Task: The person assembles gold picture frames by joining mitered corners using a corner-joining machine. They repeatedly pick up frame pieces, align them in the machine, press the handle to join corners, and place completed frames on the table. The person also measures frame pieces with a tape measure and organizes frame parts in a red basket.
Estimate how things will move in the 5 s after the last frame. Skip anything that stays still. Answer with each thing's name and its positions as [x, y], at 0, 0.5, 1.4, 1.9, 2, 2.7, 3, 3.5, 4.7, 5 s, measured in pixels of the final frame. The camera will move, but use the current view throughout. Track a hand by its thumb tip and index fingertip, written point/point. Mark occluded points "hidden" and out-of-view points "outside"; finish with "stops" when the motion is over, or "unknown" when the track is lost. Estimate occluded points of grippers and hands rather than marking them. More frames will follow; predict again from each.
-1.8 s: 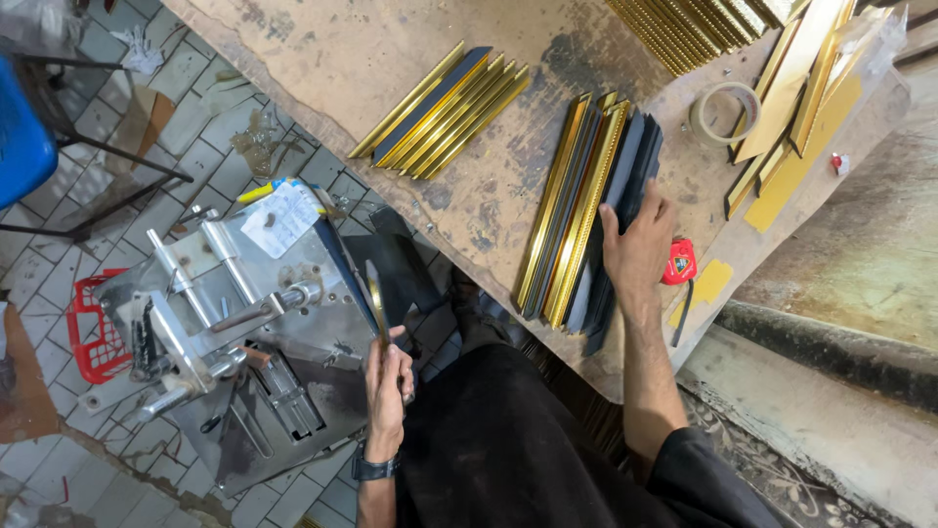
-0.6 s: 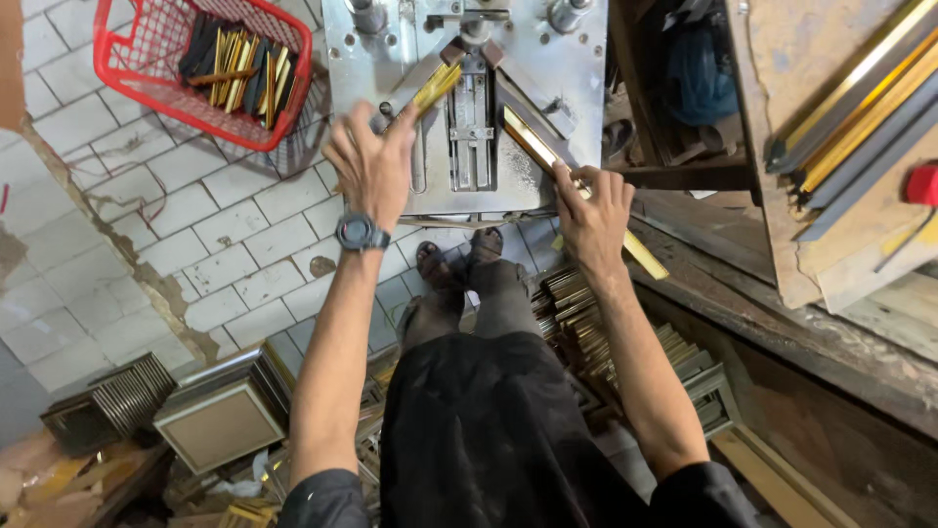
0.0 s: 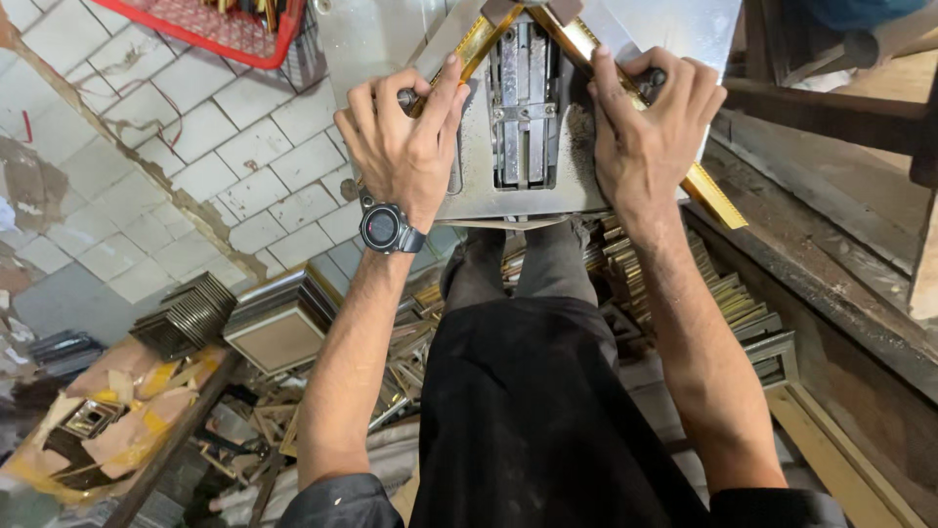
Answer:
short gold frame strip: [469, 54] [479, 69] [473, 90] [502, 60] [516, 47] outside hidden hidden hidden hidden
long gold frame strip: [645, 120] [646, 123] [644, 148] [655, 137] [670, 125] outside outside stops
short gold frame strip: outside outside outside outside outside outside outside outside [467, 66] [480, 53]
long gold frame strip: outside outside outside outside outside outside outside outside [633, 143] [636, 133]
left hand: [464, 89]/[458, 53] [469, 91]/[462, 55] [472, 97]/[473, 67] [479, 82]/[478, 54] [479, 72]/[474, 41] outside outside outside [459, 105]/[458, 70] [465, 100]/[460, 68]
right hand: [609, 84]/[605, 54] [610, 89]/[605, 59] [614, 97]/[602, 59] [604, 92]/[606, 50] [604, 100]/[621, 48] outside outside outside [594, 99]/[594, 65] [592, 94]/[597, 62]

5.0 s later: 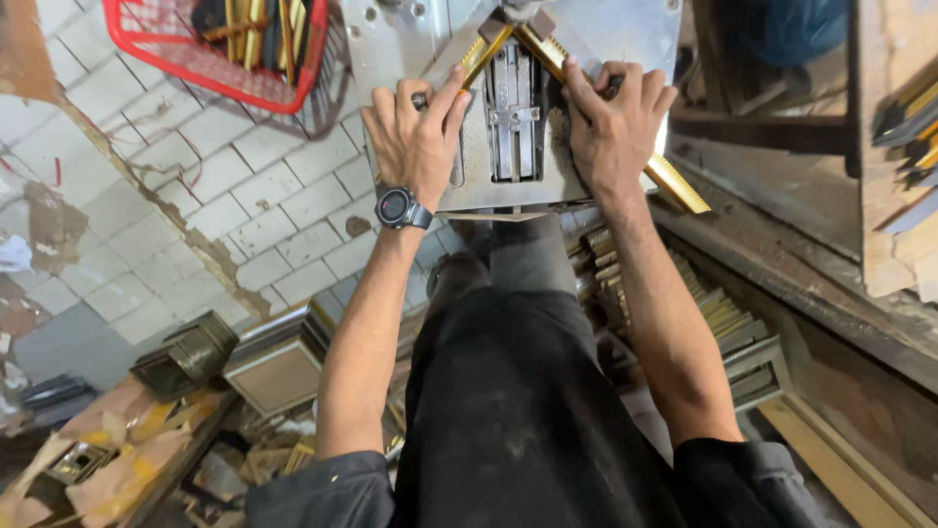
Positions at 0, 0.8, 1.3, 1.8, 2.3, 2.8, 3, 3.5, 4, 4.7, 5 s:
short gold frame strip: outside outside outside outside outside outside [694, 50] [580, 76] [593, 73] [572, 77] [570, 86]
long gold frame strip: outside outside outside outside outside outside [593, 244] [568, 250] [566, 255] [562, 246] [569, 263]
short gold frame strip: [475, 59] [477, 55] [467, 45] [449, 146] [431, 242] [415, 333] [405, 304] [421, 300] [425, 292] [421, 294] [424, 311]
long gold frame strip: [616, 120] [622, 103] [631, 125] [534, 206] [547, 190] [406, 133] [417, 126] [430, 133] [438, 129] [431, 138] [430, 158]
left hand: [466, 97]/[460, 69] [472, 82]/[471, 55] [463, 91]/[455, 67] [520, 186]/[530, 162] [536, 173]/[528, 163] [399, 174]/[385, 138] [421, 150]/[424, 106] [451, 126]/[453, 89] [472, 99]/[469, 65] [478, 92]/[467, 69] [474, 117]/[469, 94]
right hand: [572, 87]/[573, 59] [575, 77]/[572, 45] [584, 108]/[609, 44] [690, 188]/[704, 152] outside outside [712, 141]/[711, 91] [587, 112]/[593, 89] [611, 99]/[581, 61] [579, 94]/[580, 68] [583, 111]/[581, 85]

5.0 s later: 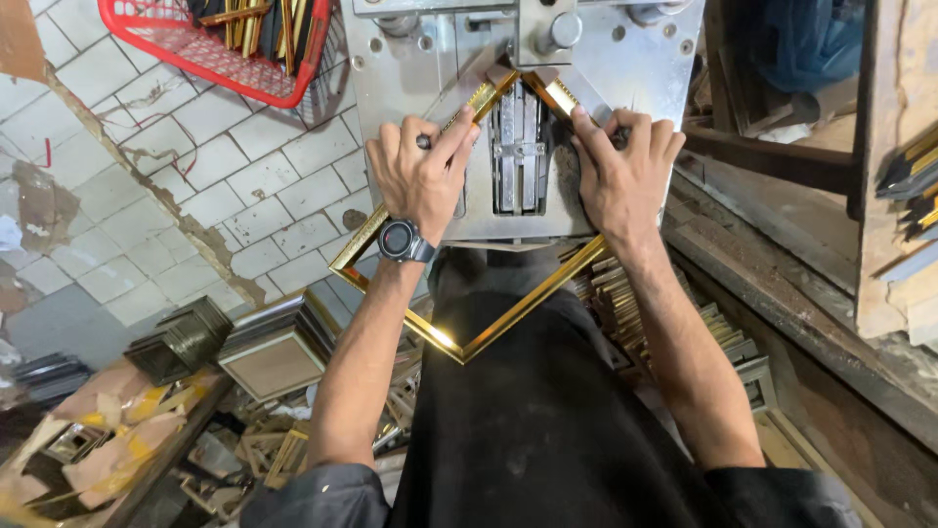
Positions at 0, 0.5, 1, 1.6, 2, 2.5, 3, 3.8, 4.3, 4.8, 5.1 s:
short gold frame strip: [569, 109] [571, 106] [578, 133] [399, 386] [382, 341] [436, 319] [452, 256] [432, 324] [434, 285] [433, 363] [451, 409]
long gold frame strip: [554, 282] [551, 274] [513, 265] [459, 218] [417, 181] [446, 145] [445, 144] [443, 147] [447, 141] [461, 123] [515, 178]
short gold frame strip: [406, 318] [409, 314] [353, 251] [450, 208] [608, 172] [596, 97] [612, 100] [605, 100] [613, 90] [619, 111] [702, 224]
long gold frame strip: [425, 166] [423, 165] [429, 96] [549, 286] [547, 316] [571, 279] [576, 258] [579, 277] [581, 258] [553, 295] [554, 348]
left hand: [472, 130]/[469, 107] [475, 122]/[474, 96] [418, 312]/[420, 297] [320, 225]/[322, 209] [551, 89]/[533, 79] [487, 129]/[486, 103] [494, 107]/[493, 76] [497, 117]/[496, 92] [501, 105]/[502, 80] [438, 174]/[390, 120] [455, 231]/[410, 219]
right hand: [579, 134]/[579, 109] [580, 125]/[581, 101] [599, 140]/[599, 100] [507, 308]/[512, 301] [570, 303]/[583, 314] [613, 133]/[615, 110] [620, 130]/[605, 92] [611, 130]/[608, 97] [614, 124]/[606, 88] [619, 148]/[634, 108] [602, 328]/[591, 302]

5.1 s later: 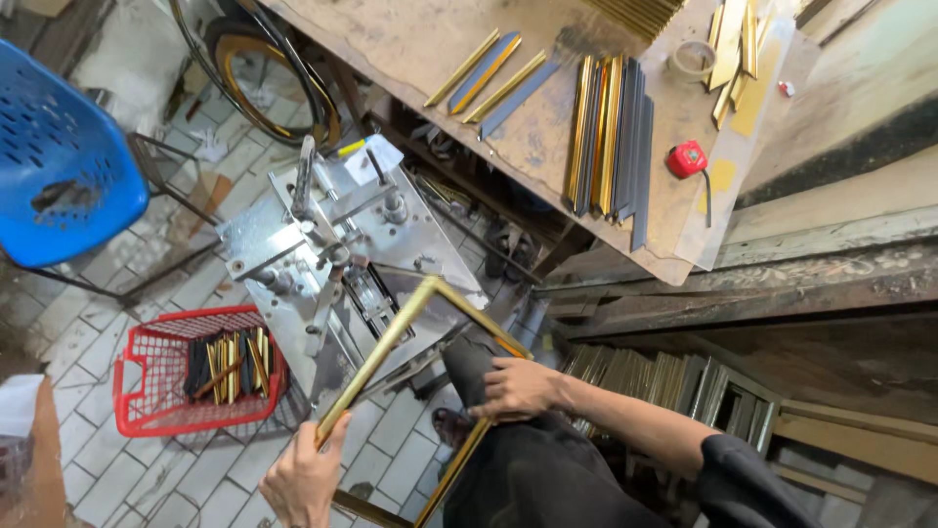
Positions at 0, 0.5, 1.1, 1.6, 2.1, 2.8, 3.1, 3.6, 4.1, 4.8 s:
short gold frame strip: [366, 512] outside hidden hidden hidden hidden hidden hidden hidden hidden
long gold frame strip: [372, 367] outside outside hidden hidden hidden hidden hidden hidden hidden
short gold frame strip: [479, 317] [626, 4] hidden hidden hidden hidden hidden hidden hidden hidden
short gold frame strip: [462, 67] [462, 67] [462, 67] [462, 67] [494, 92] [510, 201] [508, 215] [364, 323] [368, 289] [366, 296]
long gold frame strip: hidden hidden [590, 117] [590, 117] [590, 117] [596, 109] [611, 94] [511, 186] [472, 271] [477, 271]
left hand: [343, 415]/[315, 430] [452, 253]/[429, 237] [463, 268]/[437, 255] [461, 264]/[436, 246] [453, 257]/[430, 239] [510, 209]/[500, 194] [506, 229]/[490, 214] [374, 351]/[360, 330] [373, 310]/[360, 292] [372, 305]/[361, 290]
right hand: [491, 416]/[468, 404] [659, 23]/[663, 6] outside [540, 69]/[524, 49] [516, 55]/[510, 54] [583, 97]/[607, 74] [606, 92]/[612, 87] [535, 207]/[525, 195] [441, 277]/[434, 261] [442, 267]/[424, 258]

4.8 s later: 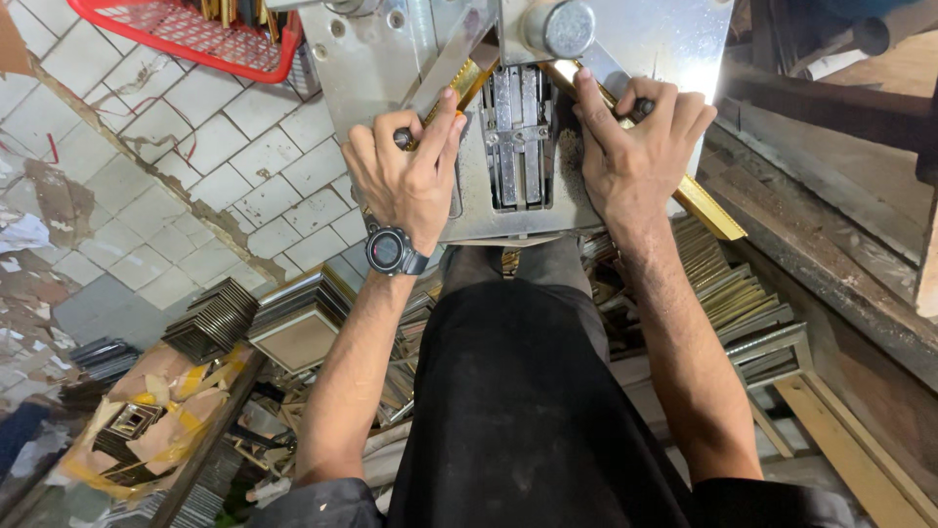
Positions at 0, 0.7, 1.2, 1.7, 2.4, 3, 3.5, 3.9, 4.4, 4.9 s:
short gold frame strip: [459, 92] [461, 83] [468, 93] [455, 80] outside hidden hidden hidden hidden hidden
long gold frame strip: [648, 150] [640, 130] [648, 150] [659, 117] outside outside stops
short gold strip with dark back: hidden hidden hidden hidden hidden outside [815, 63] [474, 59] [498, 31] [509, 26]
long gold frame strip: hidden hidden hidden hidden hidden outside outside [672, 166] [664, 97] [665, 98]
left hand: [460, 124]/[454, 93] [456, 113]/[448, 88] [457, 122]/[463, 97] [471, 116]/[467, 86] [480, 236]/[482, 227] outside [718, 131]/[776, 71] [453, 117]/[447, 83] [492, 70]/[485, 31] [499, 71]/[492, 38]
right hand: [604, 108]/[588, 76] [584, 101]/[583, 68] [585, 107]/[578, 78] [612, 102]/[602, 76] outside outside outside [620, 131]/[628, 94] [618, 56]/[618, 20] [626, 65]/[622, 27]

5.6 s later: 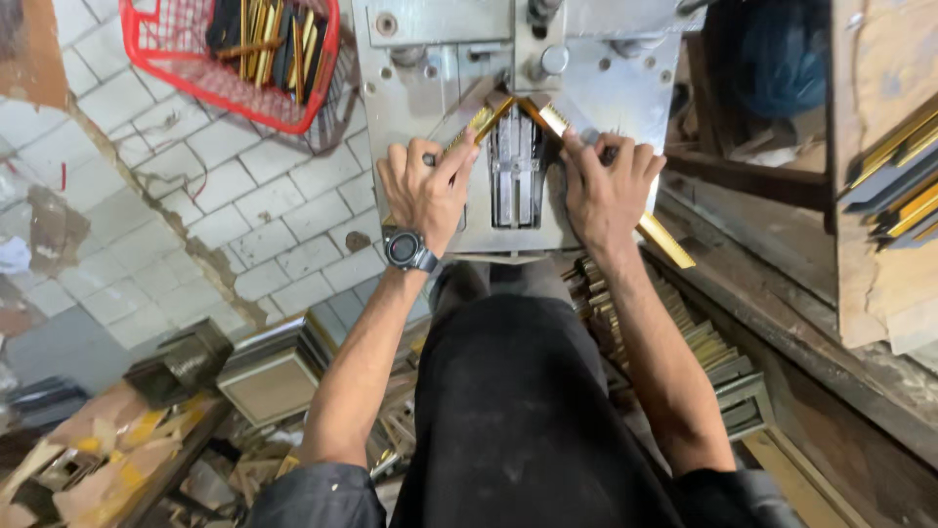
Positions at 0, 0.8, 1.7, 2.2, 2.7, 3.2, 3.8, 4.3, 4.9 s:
short gold frame strip: hidden hidden hidden hidden [565, 205] [545, 161] [555, 161] [544, 167] [541, 157]
long gold frame strip: outside outside outside [915, 223] [551, 324] [540, 322] [547, 301] [539, 310] [540, 298]
short gold strip with dark back: [478, 129] [456, 113] [407, 340] [385, 444] [375, 375] [384, 366] [390, 369] [394, 366] [393, 350]
long gold frame strip: [608, 183] [597, 166] [514, 286] [353, 295] [386, 227] [399, 215] [407, 212] [408, 216] [405, 202]
left hand: [475, 147]/[473, 125] [445, 164]/[439, 140] [508, 264]/[492, 250] [363, 307]/[322, 284] [394, 234]/[398, 204] [448, 178]/[439, 153] [458, 176]/[430, 140] [455, 178]/[449, 160] [448, 192]/[429, 162]
right hand: [571, 148]/[573, 133] [588, 197]/[618, 141] unknown

